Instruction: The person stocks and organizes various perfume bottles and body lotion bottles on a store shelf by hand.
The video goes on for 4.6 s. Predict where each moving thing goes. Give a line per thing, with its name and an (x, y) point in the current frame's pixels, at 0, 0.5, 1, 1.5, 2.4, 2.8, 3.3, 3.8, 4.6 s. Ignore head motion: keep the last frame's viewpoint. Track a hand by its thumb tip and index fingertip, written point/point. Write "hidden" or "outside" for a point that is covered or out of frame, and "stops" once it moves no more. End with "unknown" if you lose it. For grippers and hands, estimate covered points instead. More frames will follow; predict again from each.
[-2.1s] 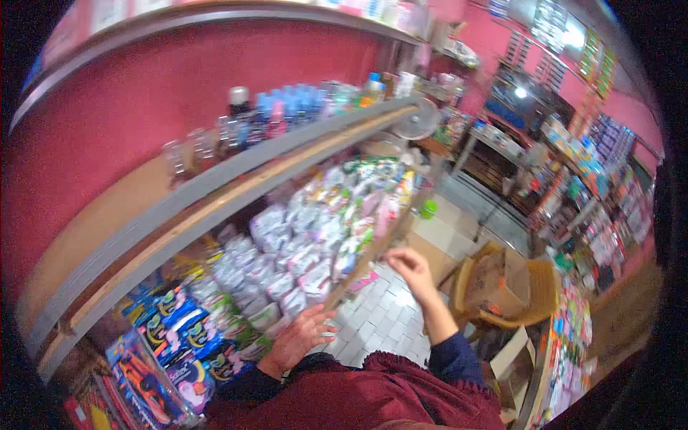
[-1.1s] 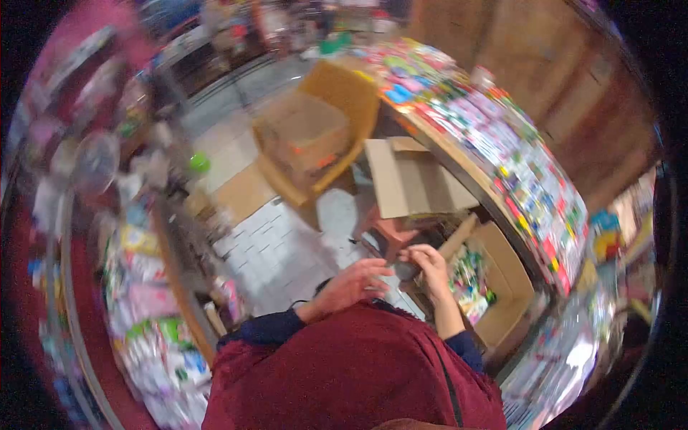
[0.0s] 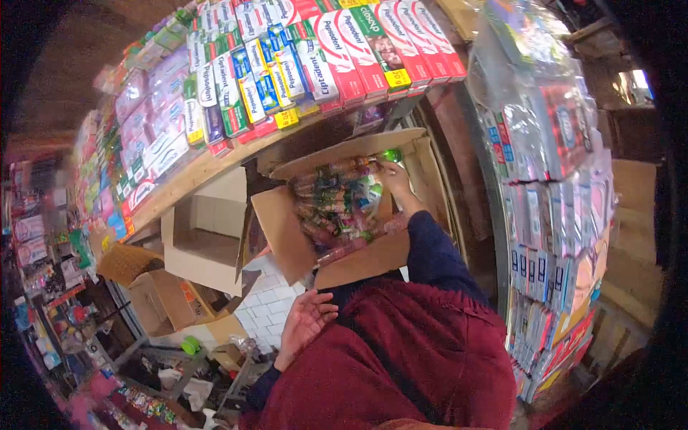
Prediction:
pink Fres cologne bottle: hidden hidden hidden hidden (325, 276) (316, 296) (321, 336) outside outside
pink Fres cologne bottle: hidden hidden hidden hidden hidden hidden (386, 223) (329, 411) outside
left hand: (295, 313)/(314, 290) (298, 272)/(317, 256) (300, 269)/(318, 253) (317, 275)/(334, 257) (353, 290)/(341, 275) (345, 303)/(327, 288) (348, 340)/(331, 328) outside/(358, 426) outside
right hand: (383, 172)/(381, 164) (372, 179)/(376, 166) (379, 205)/(382, 192) (400, 226)/(393, 216) (363, 206)/(364, 205) (384, 221)/(384, 214) (395, 228)/(382, 214) (350, 423)/(316, 410) outside

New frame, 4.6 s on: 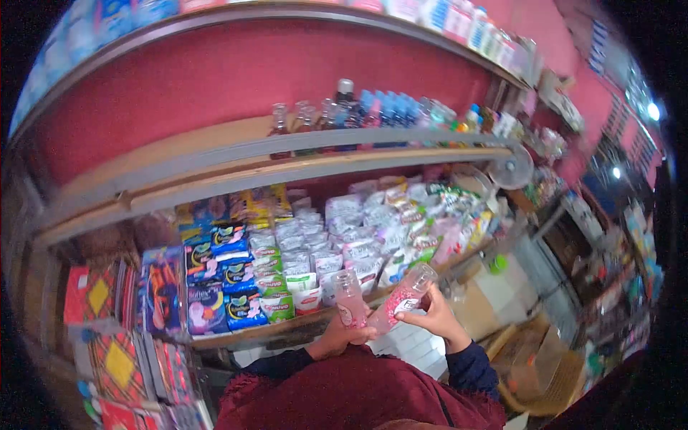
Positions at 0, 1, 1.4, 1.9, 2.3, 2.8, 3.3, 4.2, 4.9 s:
pink Fres cologne bottle: (349, 301) (243, 298) (234, 283) (241, 277) (239, 255) (234, 197) (215, 120) (238, 124) (238, 124)
pink Fres cologne bottle: (401, 300) (240, 101) (251, 121) (256, 124) stops
left hand: (372, 329)/(368, 310) (229, 300)/(255, 292) (220, 281)/(247, 280) (227, 277)/(252, 275) (219, 251)/(251, 249) (212, 211)/(241, 199) (244, 270)/(261, 263) (233, 267)/(253, 263) (377, 329)/(392, 327)
right hand: (401, 313)/(411, 276) (241, 104)/(244, 67) (253, 131)/(249, 105) (259, 131)/(252, 104) (225, 102)/(225, 77) (216, 180)/(202, 161) (221, 108)/(209, 92) (232, 114)/(212, 97) (468, 347)/(469, 341)

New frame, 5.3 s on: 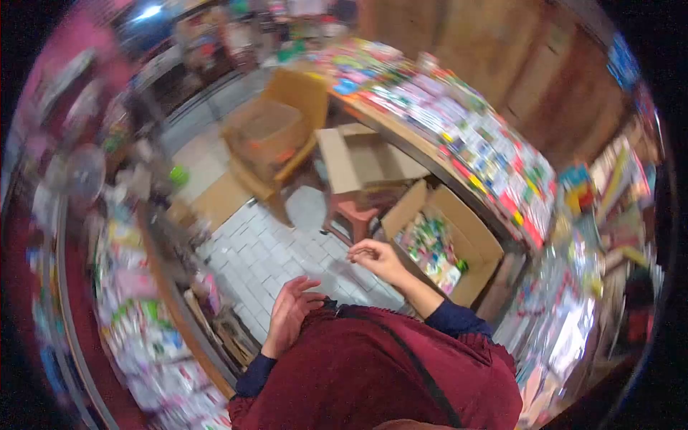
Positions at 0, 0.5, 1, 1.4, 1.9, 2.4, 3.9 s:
white lotion bottle with green cap: (453, 277) (453, 277) (453, 277) (455, 273) (446, 278) (456, 276) (456, 262)
left hand: (291, 293)/(304, 276) (317, 203)/(333, 205) (389, 201)/(396, 209) (436, 217)/(436, 226) (440, 212)/(434, 222) (451, 220)/(449, 223) (399, 276)/(391, 270)
right hand: (355, 259)/(351, 253) (342, 228)/(339, 224) (446, 244)/(448, 241) (466, 263)/(464, 269) (463, 261)/(464, 272) (470, 271)/(463, 272) (456, 227)/(463, 222)

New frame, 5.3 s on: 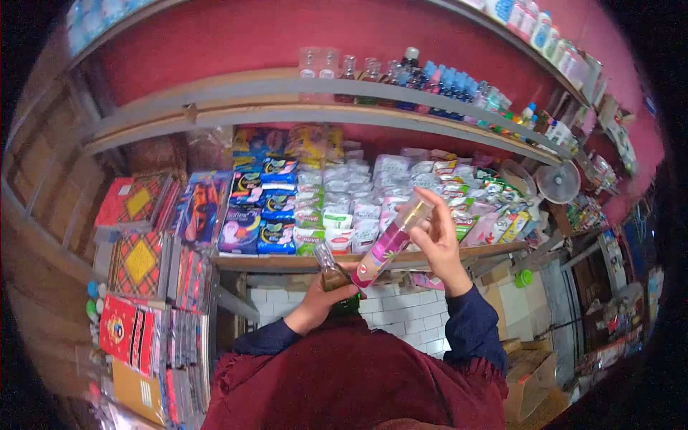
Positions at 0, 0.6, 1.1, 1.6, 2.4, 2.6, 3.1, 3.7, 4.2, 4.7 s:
round green perfume bottle: (338, 284) (286, 219) (280, 182) (253, 186) (233, 198) (233, 197) (238, 200) (265, 140) (343, 60) (372, 34)
tall magenta body mist bottle: (390, 242) (352, 176) (356, 158) (290, 107) (281, 61) (287, 62) stops
left hand: (356, 288)/(358, 266) (275, 201)/(297, 199) (274, 171)/(298, 172) (241, 163)/(281, 164) (222, 184)/(244, 189) (223, 183)/(245, 191) (228, 185)/(250, 191) (233, 120)/(294, 142) (296, 139)/(320, 131) (290, 184)/(306, 187)
right hand: (409, 232)/(422, 188) (373, 153)/(386, 127) (361, 127)/(362, 109) (286, 87)/(297, 63) (272, 59)/(282, 40) (277, 59)/(289, 40) (283, 59)/(294, 40) (262, 117)/(262, 107) (361, 50)/(359, 38) (376, 31)/(376, 22)

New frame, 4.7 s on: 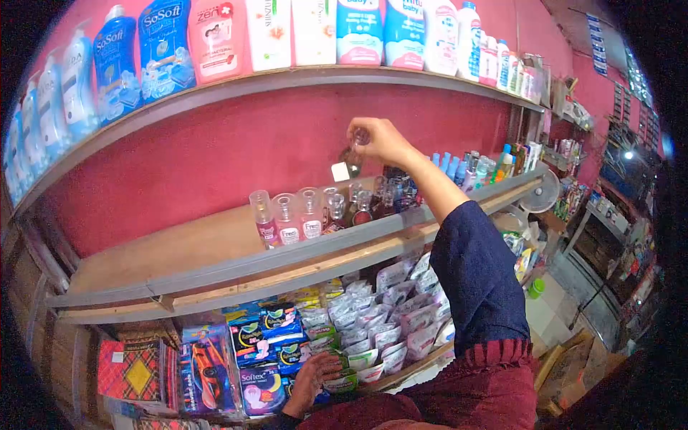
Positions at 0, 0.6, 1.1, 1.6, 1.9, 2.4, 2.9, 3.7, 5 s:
round green perfume bottle: (353, 157) (353, 200) (352, 205) hidden hidden hidden hidden hidden hidden
left hand: (313, 362)/(327, 353) (318, 357)/(330, 349) (311, 365)/(325, 356) (363, 375)/(378, 367) (486, 423)/(489, 417) unknown
right hand: (355, 149)/(351, 136) (349, 180)/(349, 179) (341, 179)/(337, 170) (526, 315)/(527, 306) unknown

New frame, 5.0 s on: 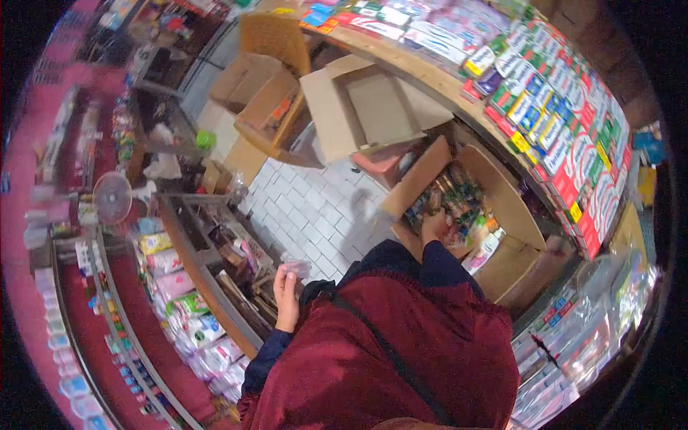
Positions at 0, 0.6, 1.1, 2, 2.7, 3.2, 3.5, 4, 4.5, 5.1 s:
tall green body mist bottle: hidden (381, 239) (260, 348) (253, 421) (229, 429) outside outside outside outside outside
tall light pink body mist bottle: hidden (350, 283) (267, 375) outside outside outside outside outside stops
clear plastic bottle cap: (297, 269) (245, 292) (223, 365) outside outside outside outside outside stops
left hand: (290, 273)/(296, 266) (228, 309)/(243, 275) (221, 380)/(216, 344) outside/(231, 420) outside outside outside outside stops
right hand: (423, 213)/(437, 209) (350, 276)/(353, 258) (267, 377)/(262, 363) outside/(262, 427) (219, 429)/outside outside outside outside outside outside

